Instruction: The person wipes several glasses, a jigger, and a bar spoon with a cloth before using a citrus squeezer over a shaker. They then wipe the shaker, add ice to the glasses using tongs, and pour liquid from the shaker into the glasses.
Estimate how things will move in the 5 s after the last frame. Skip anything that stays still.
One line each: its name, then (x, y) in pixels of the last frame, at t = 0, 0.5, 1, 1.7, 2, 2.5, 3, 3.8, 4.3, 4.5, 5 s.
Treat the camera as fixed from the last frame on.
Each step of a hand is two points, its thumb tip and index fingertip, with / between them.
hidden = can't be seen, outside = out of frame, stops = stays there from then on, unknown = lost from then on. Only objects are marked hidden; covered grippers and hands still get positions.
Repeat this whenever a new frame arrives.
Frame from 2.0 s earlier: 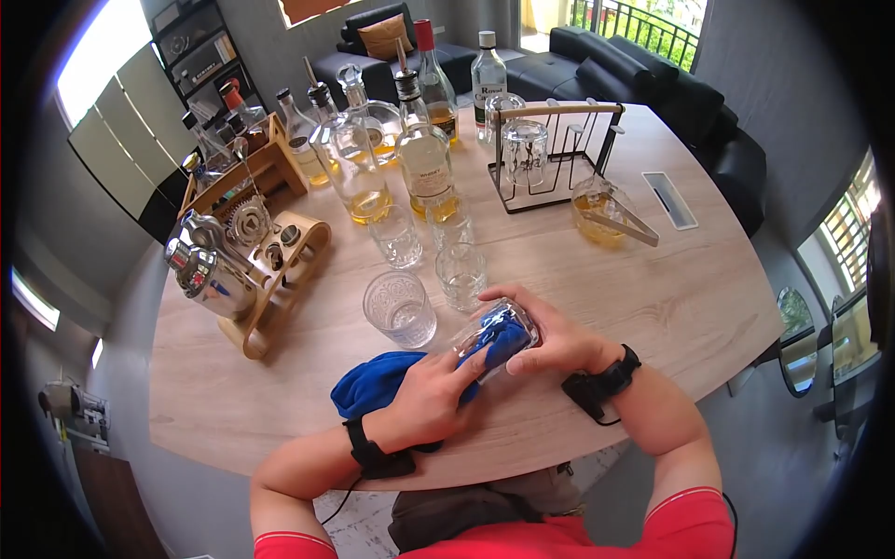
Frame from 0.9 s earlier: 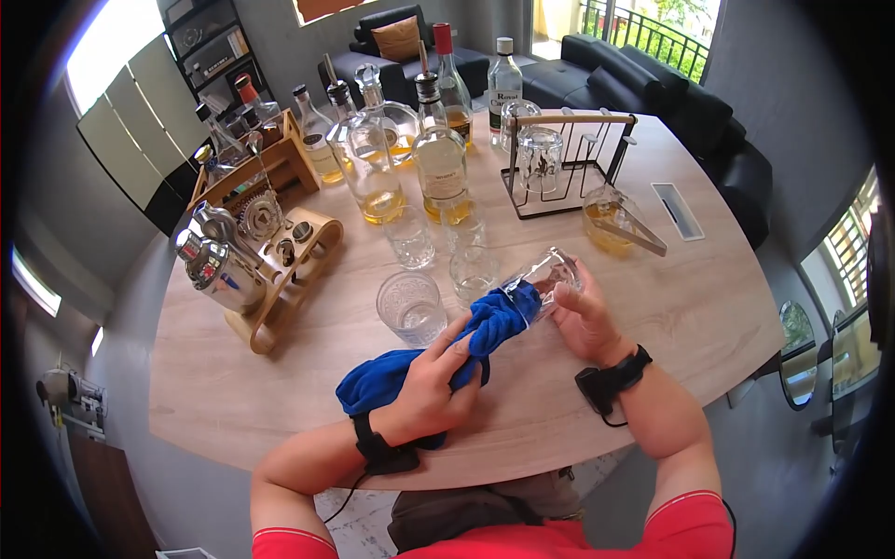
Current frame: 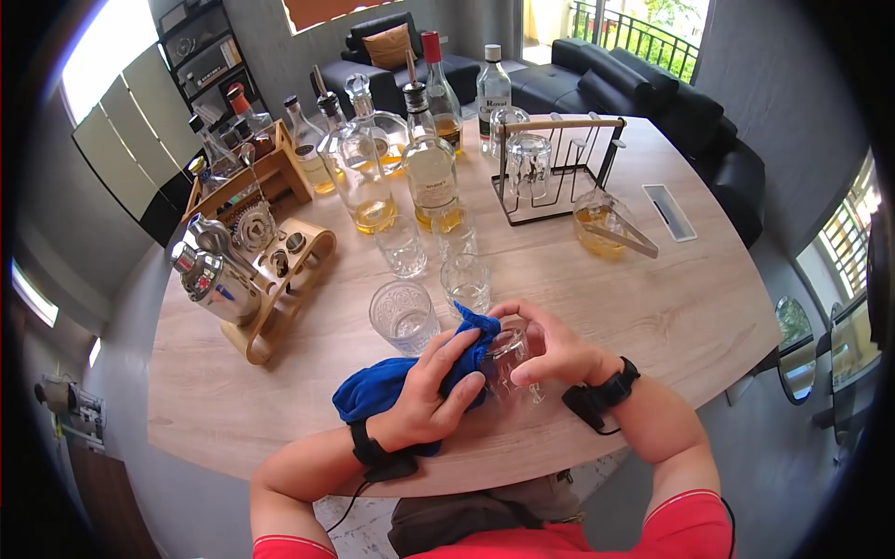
blue cloth: (413, 377) (415, 379) (413, 378) (411, 381) (412, 380) (412, 367) (392, 385) (397, 386) (396, 387) (397, 386) (409, 383)
small clear glass: (512, 363) (591, 185) (581, 143) (572, 159) stops
small clear glass: (467, 284) (467, 284) (467, 284) (467, 284) (467, 284) (509, 309) (503, 340) (483, 360) (482, 361) (483, 357) (528, 297)
left hand: (479, 382)/(477, 331) (493, 391)/(493, 346) (495, 395)/(498, 352) (496, 398)/(499, 355) (488, 392)/(498, 353) (455, 374)/(445, 326) (481, 391)/(485, 342) (487, 411)/(498, 352) (482, 407)/(495, 352) stops
right hand: (514, 378)/(488, 318) (580, 197)/(611, 154) (565, 146)/(594, 118) (544, 204)/(561, 176) (467, 319)/(468, 260) (518, 331)/(494, 275) (509, 370)/(487, 318) (507, 381)/(470, 318) (501, 375)/(470, 317) (500, 383)/(469, 314) (552, 267)/(513, 266)

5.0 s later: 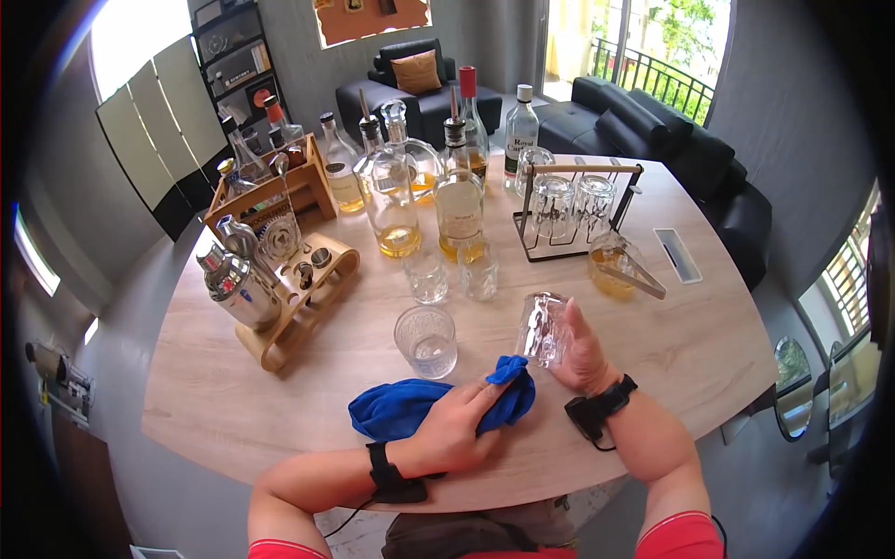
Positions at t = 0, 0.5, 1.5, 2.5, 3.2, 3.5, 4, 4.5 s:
small clear glass: (544, 330) (512, 370) (544, 333) hidden (629, 203) stops
small clear glass: (478, 274) (478, 274) (478, 274) (478, 274) (478, 274) (480, 273) (505, 280) (540, 352)
left hand: (496, 428)/(510, 372) (510, 421)/(489, 353) (501, 400)/(492, 390) (508, 412)/(501, 391) (505, 417)/(499, 391) (501, 415)/(499, 378) (504, 407)/(502, 387) (489, 400)/(487, 364)
right hand: (569, 303)/(532, 300) (517, 369)/(492, 338) (577, 340)/(548, 291) unknown

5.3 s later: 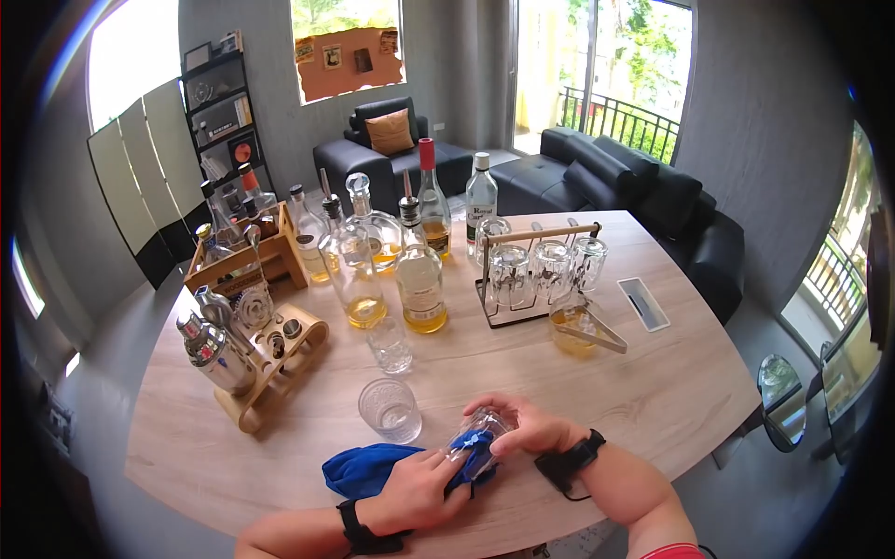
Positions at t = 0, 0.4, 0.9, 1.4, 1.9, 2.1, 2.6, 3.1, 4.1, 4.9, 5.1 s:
small clear glass: (478, 437) (487, 427) (476, 440) (471, 441) (470, 441) (471, 438) (469, 442) (469, 440) (510, 382) (485, 439) (484, 427)
left hand: (464, 486)/(468, 455) (465, 479)/(463, 461) (470, 490)/(488, 447) (467, 490)/(487, 440) (468, 486)/(478, 431) (465, 486)/(474, 431) (465, 484)/(469, 429) (466, 484)/(468, 430) (460, 483)/(475, 442) (461, 467)/(447, 421) (462, 465)/(451, 432)
right hand: (490, 454)/(463, 413) (501, 431)/(477, 396) (491, 450)/(465, 410) (486, 460)/(455, 412) (479, 459)/(460, 409) (483, 461)/(459, 406) (477, 460)/(457, 407) (474, 460)/(457, 407) (523, 372)/(504, 354) (481, 454)/(460, 416) (488, 433)/(466, 397)

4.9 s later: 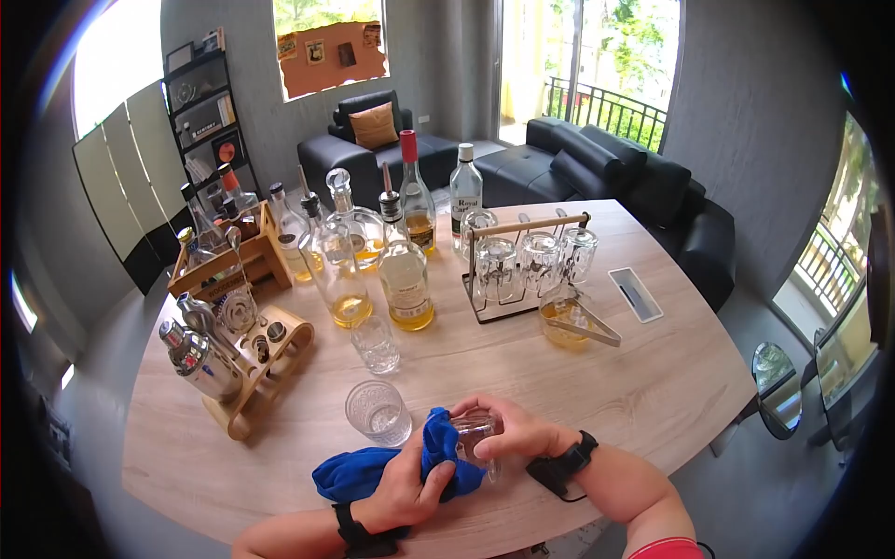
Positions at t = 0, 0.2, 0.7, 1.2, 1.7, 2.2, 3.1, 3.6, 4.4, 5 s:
blue cloth: (400, 464) (398, 466) (406, 470) (394, 476) (397, 476) (393, 476) (387, 479) (392, 477) (398, 474) (393, 470)
small clear glass: (477, 440) (476, 428) (482, 404) (472, 443) (522, 335) (536, 184) (524, 209) (518, 222) stops
small clear glass: (376, 348) (376, 348) (376, 348) (376, 348) (376, 348) (376, 348) (376, 348) (377, 347) (480, 389) (472, 435)
left hand: (453, 470)/(437, 423) (455, 468)/(442, 434) (469, 480)/(446, 442) (455, 464)/(442, 455) (460, 464)/(455, 457) (462, 466)/(456, 459) (461, 468)/(453, 459) (470, 491)/(467, 455) (438, 468)/(427, 442) (444, 465)/(441, 458)
right hand: (473, 456)/(450, 417) (480, 435)/(456, 397) (502, 399)/(473, 370) (496, 461)/(451, 407) (540, 341)/(533, 306) (531, 184)/(556, 160) (467, 220)/(480, 200) (375, 372)/(387, 326) (497, 397)/(484, 364) (484, 460)/(454, 416)

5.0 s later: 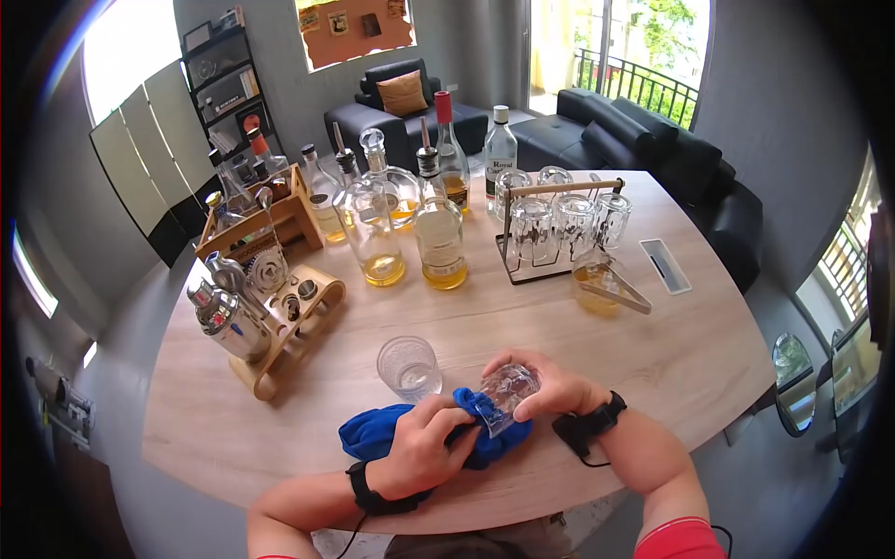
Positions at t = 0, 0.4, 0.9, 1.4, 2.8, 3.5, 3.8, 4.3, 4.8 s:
blue cloth: (422, 428) (423, 429) (430, 429) (412, 429) (412, 428) (408, 428) (408, 428) (434, 423) (460, 395)
small clear glass: (505, 393) (508, 385) (513, 378) (503, 387) (492, 397) (488, 395) (489, 392) (521, 354) hidden
left hand: (474, 425)/(472, 416) (477, 435)/(489, 410) (469, 427)/(453, 409) (485, 449)/(500, 404) (472, 450)/(490, 409) (461, 444)/(485, 409) (465, 442)/(484, 407) (470, 451)/(500, 409) (484, 451)/(474, 395)
right hand: (515, 420)/(486, 374) (519, 404)/(491, 366) (523, 396)/(496, 357) (515, 415)/(491, 365) (498, 423)/(476, 361) (501, 427)/(482, 356) (504, 424)/(480, 359) (532, 346)/(511, 320) (509, 387)/(491, 359)

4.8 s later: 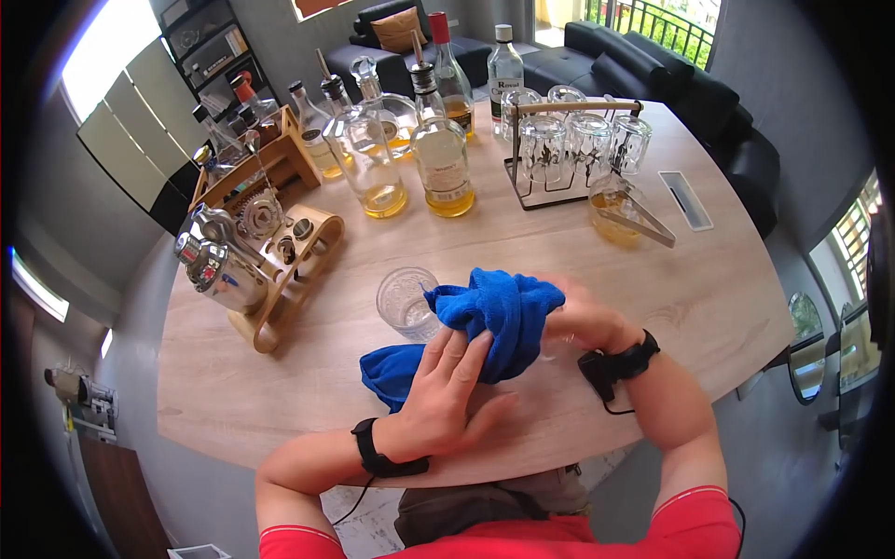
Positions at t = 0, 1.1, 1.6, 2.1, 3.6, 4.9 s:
blue cloth: (468, 333) (454, 367) (457, 368) (462, 363) (387, 374) (432, 361)
small clear glass: hidden (540, 335) (546, 316) (632, 64) (607, 104) (607, 104)
wide textured glass tumbler: (410, 302) (410, 302) (410, 302) (410, 302) (413, 293) (492, 309)
left hand: (497, 396)/(484, 333) (505, 395)/(507, 360) (524, 413)/(510, 397) (524, 412)/(485, 403) (384, 388)/(381, 338) (450, 353)/(446, 300)
right hand: (524, 323)/(502, 292) (559, 322)/(496, 312) (558, 335)/(517, 263) (629, 57)/(654, 49) (435, 332)/(418, 253) (492, 345)/(477, 273)

